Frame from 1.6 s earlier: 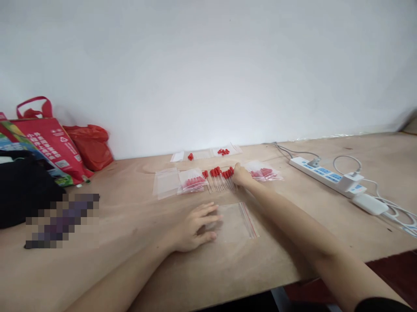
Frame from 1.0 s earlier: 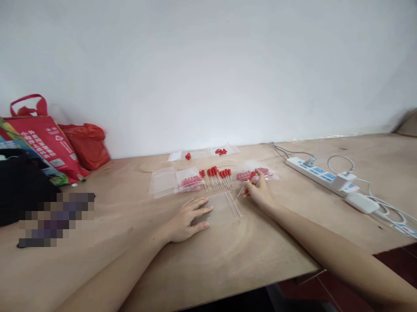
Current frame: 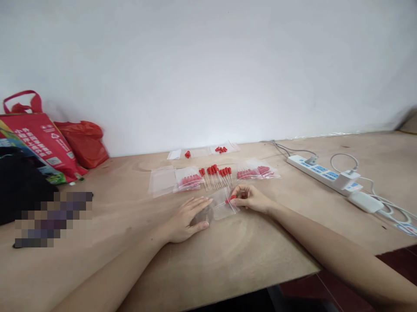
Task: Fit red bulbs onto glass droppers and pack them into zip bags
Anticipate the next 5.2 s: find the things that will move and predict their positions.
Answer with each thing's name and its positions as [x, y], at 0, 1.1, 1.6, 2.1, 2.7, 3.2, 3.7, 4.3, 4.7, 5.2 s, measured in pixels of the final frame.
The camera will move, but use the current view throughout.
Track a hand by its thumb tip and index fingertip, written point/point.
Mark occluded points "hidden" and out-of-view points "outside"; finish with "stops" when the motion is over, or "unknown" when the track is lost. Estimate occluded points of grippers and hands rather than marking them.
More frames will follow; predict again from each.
glass dropper with red bulb: [226, 202] [220, 215] stops
glass dropper with red bulb: [231, 177] hidden [238, 175] [246, 184] [232, 194] [220, 207] [219, 212] stops
glass dropper with red bulb: hidden hidden hidden hidden [231, 178] [231, 178] [231, 178] [247, 183] [240, 189] [224, 202]
left hand: [207, 224]/[212, 201] [203, 225]/[211, 213] [203, 226]/[210, 208] [204, 226]/[211, 207] [205, 225]/[210, 203] [205, 226]/[211, 206] [204, 227]/[204, 218] unknown

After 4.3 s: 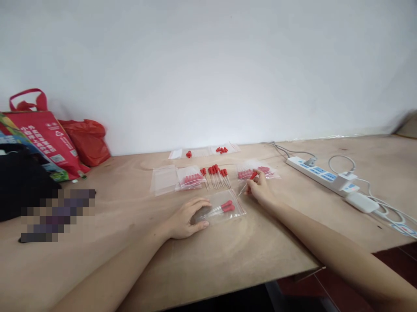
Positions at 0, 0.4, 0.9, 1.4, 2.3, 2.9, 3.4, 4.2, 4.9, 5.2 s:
glass dropper with red bulb: [248, 183] [241, 188] [226, 200] [220, 205] [219, 202] stops
glass dropper with red bulb: hidden hidden [227, 178] [227, 178] [230, 172] [244, 184] [242, 185] [223, 200] [217, 199] [217, 199]
right hand: [248, 182]/[252, 170] [241, 183]/[246, 176] [230, 198]/[233, 192] [228, 205]/[231, 198] [228, 173]/[228, 167] [243, 183]/[247, 172] [242, 182]/[249, 178] [231, 202]/[232, 203] [228, 178]/[227, 175] [222, 174]/[220, 168]

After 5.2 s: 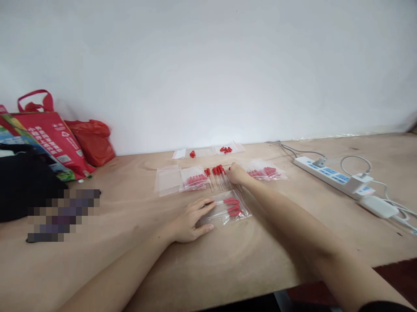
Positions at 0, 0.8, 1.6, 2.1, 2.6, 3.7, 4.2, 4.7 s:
clear zip bag: [227, 208] [228, 207] [226, 207] [225, 206] [226, 206] [238, 185] [258, 171] [256, 171]
clear zip bag: hidden hidden hidden hidden hidden [170, 178] [169, 177] [183, 174]
glass dropper with red bulb: [227, 216] [227, 216] [227, 216] [227, 216] [227, 216] [241, 193] hidden hidden
glass dropper with red bulb: [226, 212] [226, 212] [226, 212] [226, 212] [226, 212] [241, 188] hidden hidden
glass dropper with red bulb: [225, 206] [225, 206] [225, 206] [225, 206] [225, 206] [241, 184] hidden hidden
glass dropper with red bulb: [223, 203] [223, 203] [223, 203] [223, 203] [223, 203] [240, 179] hidden hidden
glass dropper with red bulb: [230, 178] [249, 183] [233, 199] [226, 201] [221, 199] [238, 176] hidden hidden
left hand: [212, 228]/[219, 205] [212, 227]/[221, 209] [212, 225]/[218, 205] [211, 225]/[221, 208] [210, 225]/[221, 208] [181, 188]/[182, 180] [164, 185]/[166, 185] [172, 179]/[177, 179]
right hand: [226, 174]/[224, 168] [249, 180]/[254, 172] [236, 204]/[237, 202] [234, 202]/[239, 203] [234, 200]/[234, 200] [253, 173]/[258, 179] [267, 172]/[268, 172] [250, 183]/[249, 179]

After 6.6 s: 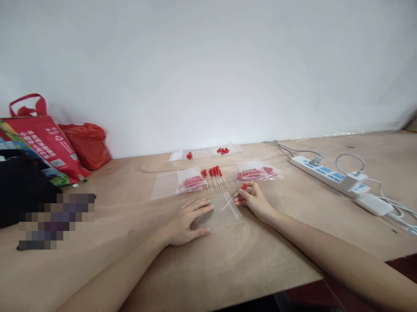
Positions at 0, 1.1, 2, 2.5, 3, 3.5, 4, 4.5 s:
clear zip bag: [220, 212] [225, 203] [225, 208] [225, 209] [224, 211] [225, 209] stops
glass dropper with red bulb: [237, 194] [233, 202] [226, 211] stops
glass dropper with red bulb: hidden hidden hidden [223, 179] [222, 178] [249, 178] [250, 187] [233, 203]
left hand: [209, 231]/[214, 208] [206, 219]/[214, 207] [208, 221]/[216, 209] [207, 219]/[215, 215] [207, 226]/[214, 215] stops
right hand: [237, 190]/[245, 187] [238, 204]/[244, 198] [236, 211]/[232, 209] [240, 187]/[240, 188] [223, 180]/[221, 178] [248, 178]/[249, 164] [248, 185]/[256, 177] [237, 198]/[244, 194]

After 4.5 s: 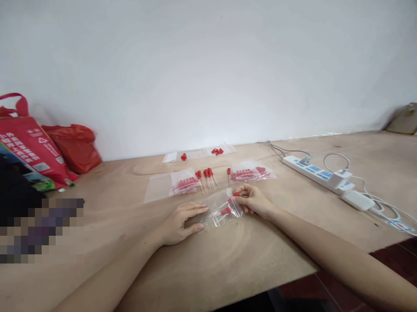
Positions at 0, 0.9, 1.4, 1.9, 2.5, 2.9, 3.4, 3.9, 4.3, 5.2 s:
glass dropper with red bulb: [227, 204] [219, 211] stops
glass dropper with red bulb: [229, 178] [229, 178] [229, 178] [224, 175] [247, 183] [239, 189] [226, 202] [220, 204] [216, 205] [216, 205]
glass dropper with red bulb: hidden hidden hidden hidden hidden hidden hidden [213, 178] [213, 178] [230, 175]
right hand: [230, 199]/[238, 195] [228, 203]/[232, 209] [235, 182]/[233, 183] [223, 173]/[222, 169] [246, 181]/[248, 172] [239, 188]/[244, 183] [230, 203]/[232, 201] [229, 204]/[227, 204] [229, 182]/[227, 181] [236, 184]/[230, 176]

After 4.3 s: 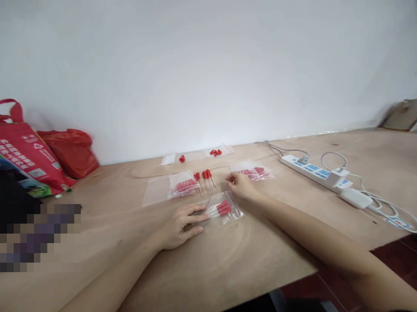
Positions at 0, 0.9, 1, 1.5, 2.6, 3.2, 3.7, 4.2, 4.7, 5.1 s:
glass dropper with red bulb: [211, 180] [229, 176] [239, 176] [242, 185] [224, 199] [217, 203] [213, 205] stops
glass dropper with red bulb: hidden [215, 183] [215, 183] [215, 183] [215, 183] [215, 183] [215, 183] [215, 180] [220, 172] [249, 181]
right hand: [228, 184]/[225, 182] [235, 185]/[229, 177] [239, 184]/[234, 173] [239, 184]/[247, 174] [226, 200]/[229, 195] [221, 200]/[223, 203] [230, 192]/[233, 196] [212, 178]/[214, 180] [220, 172]/[221, 164] [249, 179]/[252, 170]

